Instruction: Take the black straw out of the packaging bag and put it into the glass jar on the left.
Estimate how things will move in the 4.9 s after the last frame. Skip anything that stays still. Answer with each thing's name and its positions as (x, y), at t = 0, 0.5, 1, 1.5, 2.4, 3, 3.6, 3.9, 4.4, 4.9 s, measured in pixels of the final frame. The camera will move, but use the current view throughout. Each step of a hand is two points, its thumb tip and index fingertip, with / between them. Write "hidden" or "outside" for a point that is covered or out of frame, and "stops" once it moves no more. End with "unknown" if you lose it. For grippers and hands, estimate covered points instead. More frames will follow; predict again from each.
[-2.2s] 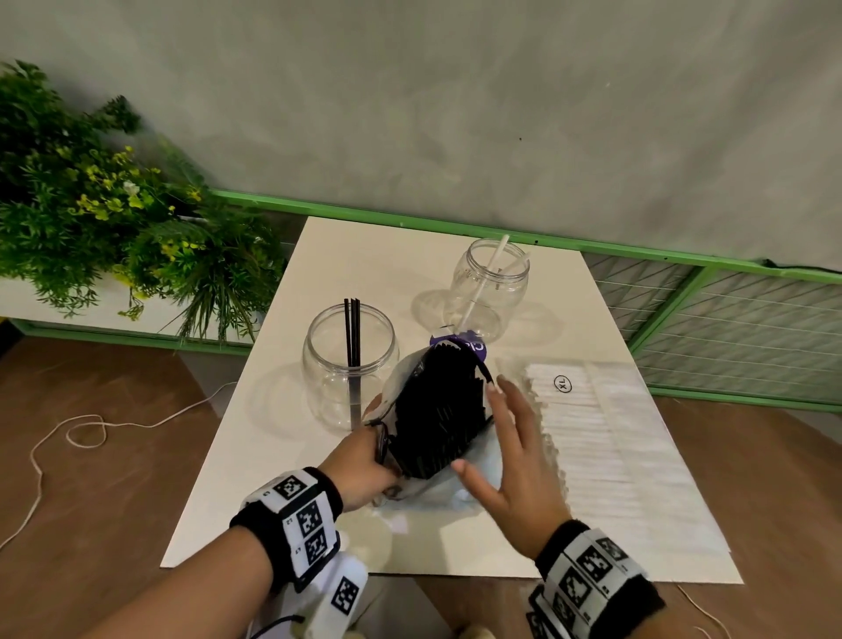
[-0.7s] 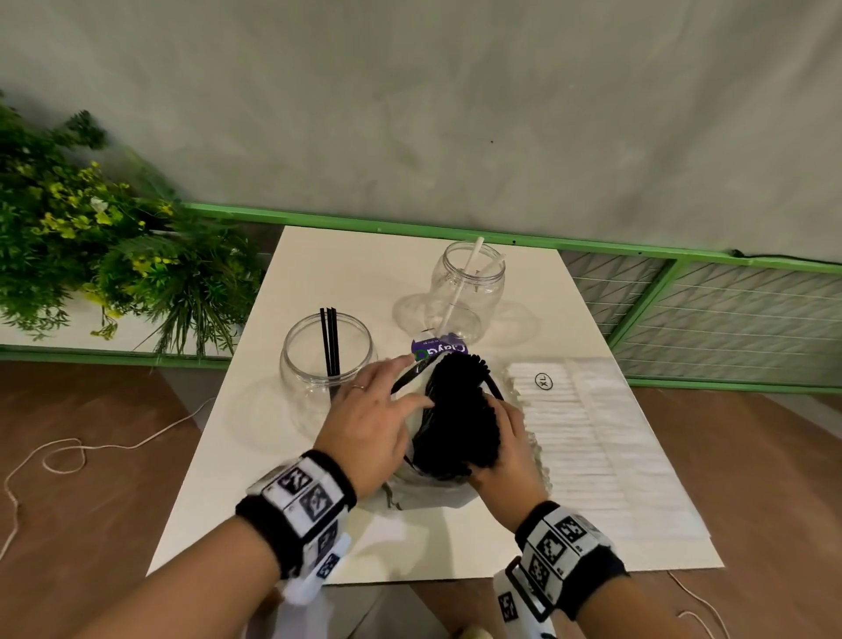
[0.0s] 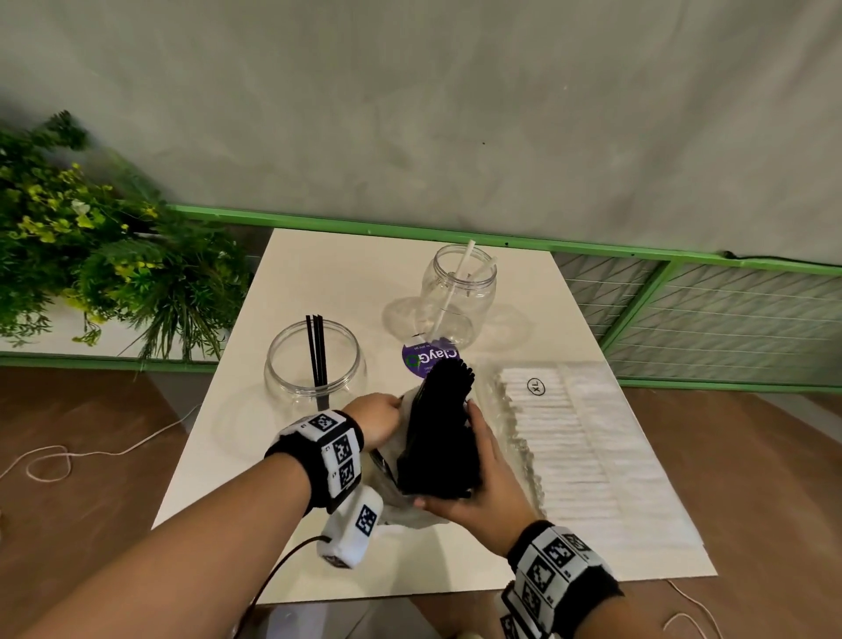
plastic bag of black straws: (432, 445) (429, 438) (425, 435) (423, 453) (429, 456) (435, 466) (442, 470) (452, 469) (385, 476) (212, 468)
left hand: (387, 415)/(397, 410) (421, 515)/(391, 399) (384, 456)/(405, 437) (364, 465)/(354, 449) (374, 448)/(376, 474) (401, 466)/(382, 479) (395, 463)/(391, 469) (422, 482)/(415, 486) (407, 526)/(371, 450) (230, 508)/(215, 458)
right hand: (415, 503)/(467, 397) (416, 474)/(465, 387) (420, 463)/(463, 381) (427, 481)/(446, 427) (421, 479)/(449, 456) (427, 502)/(453, 463) (423, 524)/(450, 457) (439, 523)/(448, 486) (397, 531)/(383, 461) (217, 526)/(218, 430)

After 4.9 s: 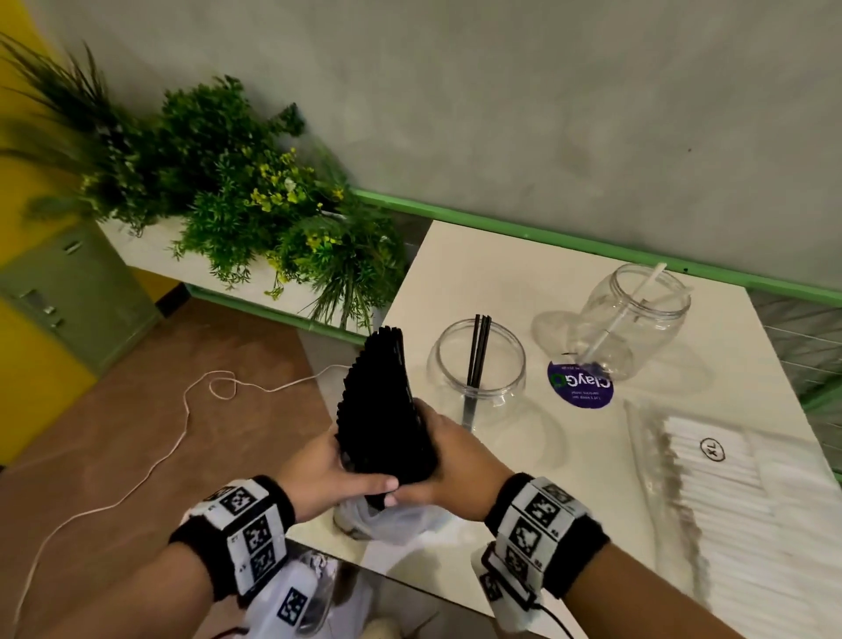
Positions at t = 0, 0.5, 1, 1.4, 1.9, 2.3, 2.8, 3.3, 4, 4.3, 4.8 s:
plastic bag of black straws: (384, 441) (381, 424) (381, 420) (377, 422) (378, 423) (380, 424) stops
bunch of black straws: hidden hidden hidden (437, 385) (439, 356) (453, 330) (511, 303) (539, 265) (491, 333) (485, 366) (484, 373)
left hand: (401, 487)/(383, 432) (392, 466)/(385, 413) (383, 445)/(373, 406) (381, 442)/(370, 396) (383, 446)/(372, 408) (385, 458)/(375, 408) (382, 467)/(369, 409) (381, 466)/(373, 409) (380, 470)/(374, 410) (382, 465)/(370, 408) (385, 466)/(367, 403)
right hand: (383, 498)/(391, 407) (392, 461)/(409, 384) (387, 442)/(402, 415) (391, 403)/(414, 392) (420, 346)/(426, 292) (457, 273)/(467, 214) (535, 235)/(565, 171) (577, 208)/(621, 143) (502, 288)/(507, 257) (495, 322)/(501, 302) (500, 324)/(498, 319)

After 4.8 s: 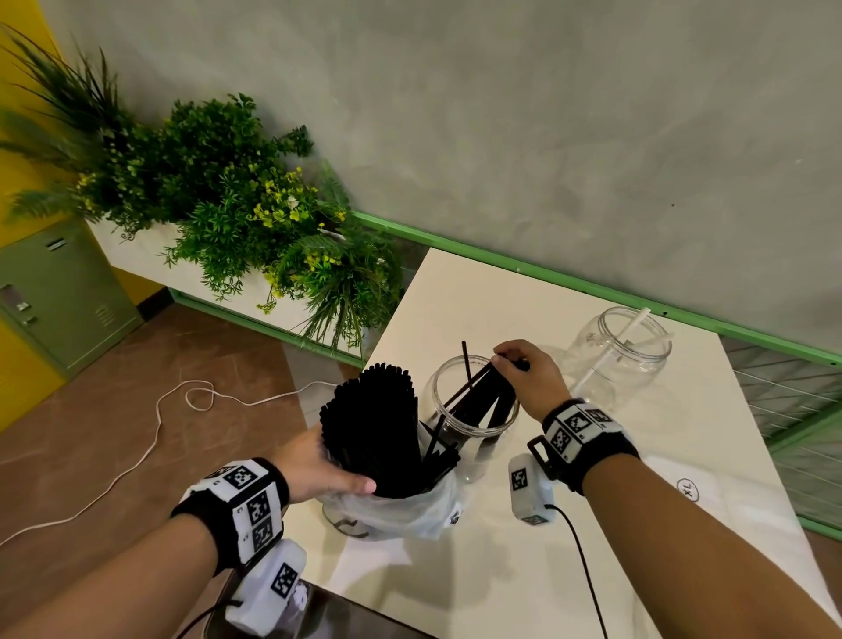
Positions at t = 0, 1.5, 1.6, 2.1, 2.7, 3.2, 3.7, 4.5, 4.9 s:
bunch of black straws: hidden hidden hidden hidden hidden hidden hidden (424, 462) (445, 449)
left hand: (384, 495)/(365, 429) (378, 489)/(367, 427) (379, 488)/(367, 426) (380, 490)/(366, 426) (377, 486)/(363, 425) (378, 492)/(367, 431) (385, 495)/(374, 443) (384, 479)/(370, 431) (379, 477)/(367, 432)
right hand: (497, 358)/(495, 353) (480, 417)/(475, 412) (484, 421)/(474, 420) (488, 337)/(475, 337) (416, 491)/(461, 407) (412, 427)/(413, 430) (375, 484)/(421, 409) (395, 468)/(413, 458) (416, 447)/(427, 444)

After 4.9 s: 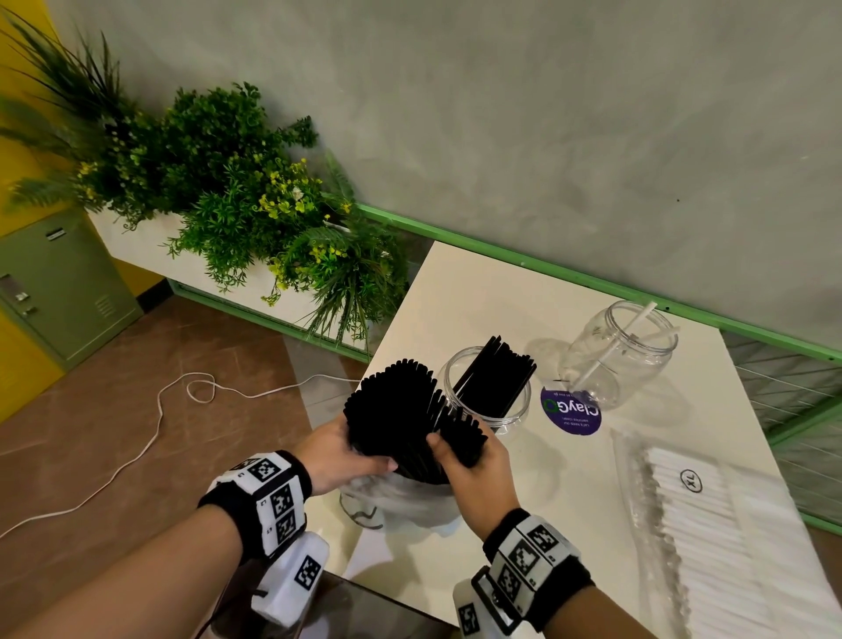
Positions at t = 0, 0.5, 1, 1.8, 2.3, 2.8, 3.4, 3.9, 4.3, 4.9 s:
bunch of black straws: (460, 437) (462, 426) (459, 438) (468, 419) (437, 422) (426, 422) (487, 390) (553, 336) (559, 324) (506, 376)
right hand: (432, 436)/(441, 433) (454, 426)/(457, 386) (454, 441)/(451, 411) (468, 389)/(463, 362) (434, 397)/(426, 377) (422, 401)/(416, 382) (502, 323)/(511, 297) (595, 267)/(619, 237) (618, 278)/(646, 252) (530, 327)/(526, 313)

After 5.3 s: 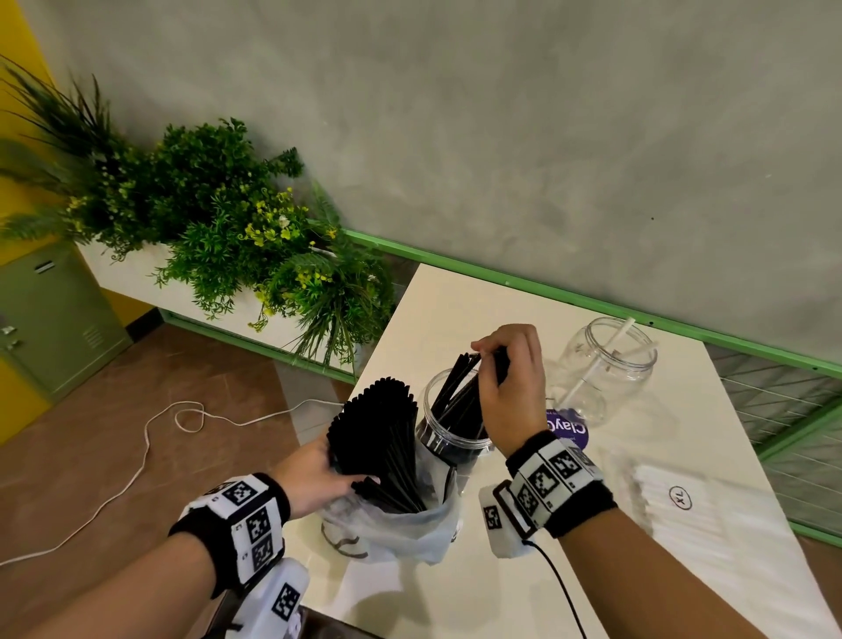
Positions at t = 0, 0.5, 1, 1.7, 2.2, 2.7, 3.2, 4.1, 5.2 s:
right hand: (493, 354)/(484, 348) (514, 360)/(510, 351) (478, 362)/(482, 343) (522, 396)/(504, 365) (465, 389)/(484, 340) (446, 374)/(456, 359) (454, 374)/(459, 352) (424, 414)/(432, 392) (390, 471)/(406, 452)

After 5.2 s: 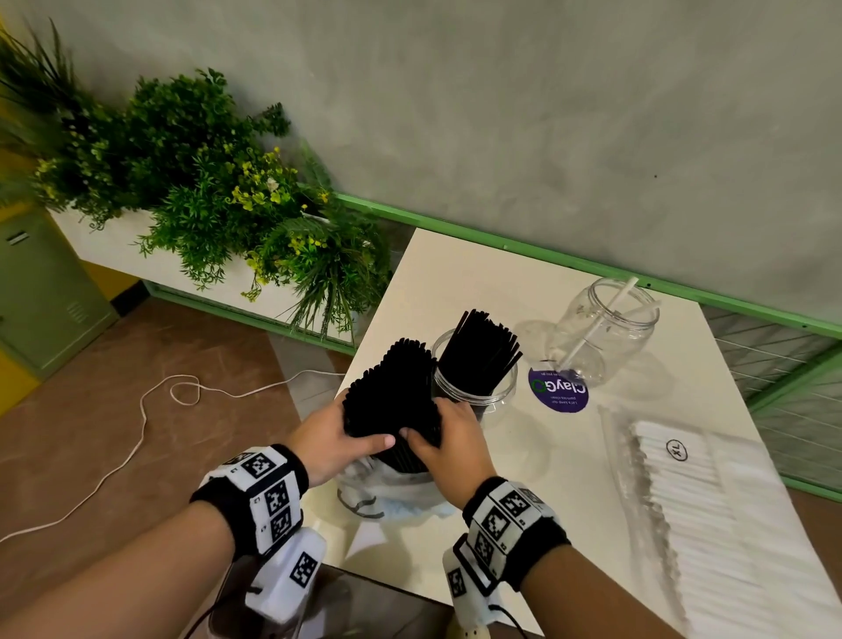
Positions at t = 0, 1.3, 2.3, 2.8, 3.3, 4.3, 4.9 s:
bunch of black straws: hidden (460, 413) (484, 369) (510, 351) (533, 306) (464, 359) (497, 361)
left hand: (396, 437)/(378, 397) (402, 454)/(381, 406) (403, 445)/(383, 396) (402, 442)/(374, 389) (394, 436)/(370, 382) (405, 435)/(371, 381) (407, 430)/(370, 380)
right hand: (400, 431)/(414, 413) (439, 410)/(449, 387) (498, 317)/(510, 283) (541, 286)/(569, 253) (579, 251)/(612, 210) (455, 343)/(449, 338) (501, 328)/(507, 328)

